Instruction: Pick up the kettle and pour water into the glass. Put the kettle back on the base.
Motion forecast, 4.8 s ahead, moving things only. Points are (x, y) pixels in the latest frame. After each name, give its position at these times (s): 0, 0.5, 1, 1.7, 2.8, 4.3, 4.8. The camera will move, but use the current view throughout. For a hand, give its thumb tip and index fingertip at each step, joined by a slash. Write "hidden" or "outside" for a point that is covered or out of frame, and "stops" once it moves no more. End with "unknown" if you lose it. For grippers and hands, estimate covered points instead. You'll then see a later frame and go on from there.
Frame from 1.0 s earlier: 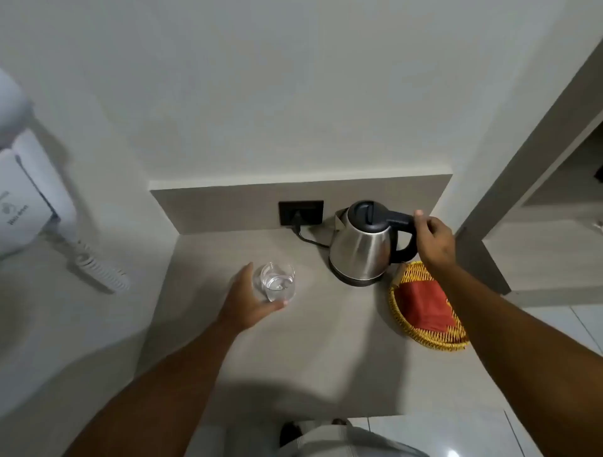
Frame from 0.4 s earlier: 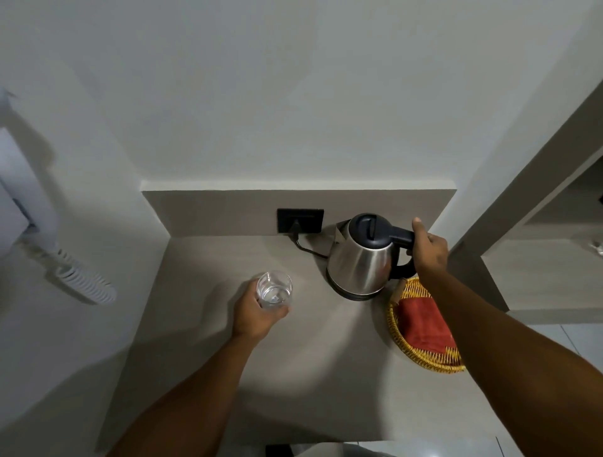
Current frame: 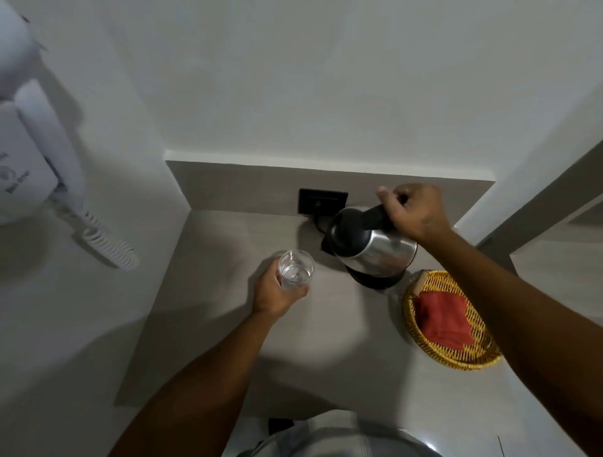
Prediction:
stainless steel kettle with black handle: (372, 245) (350, 236) (347, 202) (357, 190) (359, 228) (385, 243) (387, 242)
right hand: (380, 187)/(387, 211) (314, 200)/(342, 210) (293, 195)/(325, 194) (302, 182)/(333, 181) (325, 193)/(350, 203) (441, 215)/(433, 232) (440, 209)/(433, 226)

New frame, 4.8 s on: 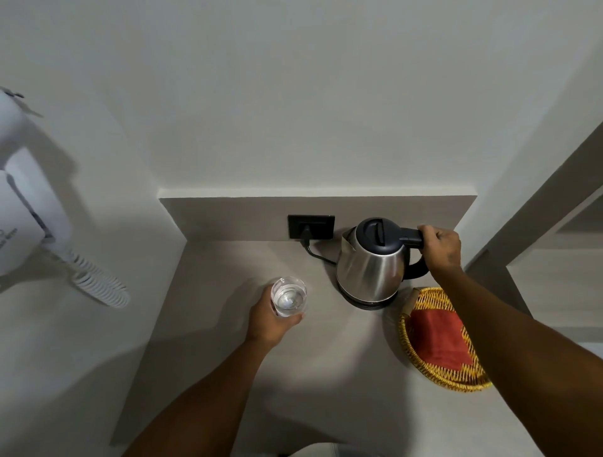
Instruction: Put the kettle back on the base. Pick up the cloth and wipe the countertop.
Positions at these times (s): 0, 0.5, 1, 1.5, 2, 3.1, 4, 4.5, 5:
clear drinking glass: (288, 297) (288, 297) (289, 297) (289, 298) (289, 298) (279, 295) (253, 299) (280, 294) (289, 300)
red cloth: (439, 338) (439, 338) (439, 338) (431, 324) (429, 309) (319, 310) (288, 292) (324, 324) (325, 323)
left hand: (303, 318)/(284, 286) (303, 319)/(284, 286) (304, 318)/(284, 286) (297, 336)/(271, 307) (294, 337)/(270, 309) (296, 311)/(273, 281) (272, 313)/(248, 288) (297, 306)/(275, 277) (306, 319)/(285, 287)
right hand: (422, 227)/(417, 245) (427, 235)/(423, 256) (434, 277)/(437, 276) (409, 331)/(439, 309) (410, 314)/(437, 291) (308, 321)/(324, 301) (278, 308)/(290, 284) (316, 344)/(324, 318) (317, 342)/(324, 316)

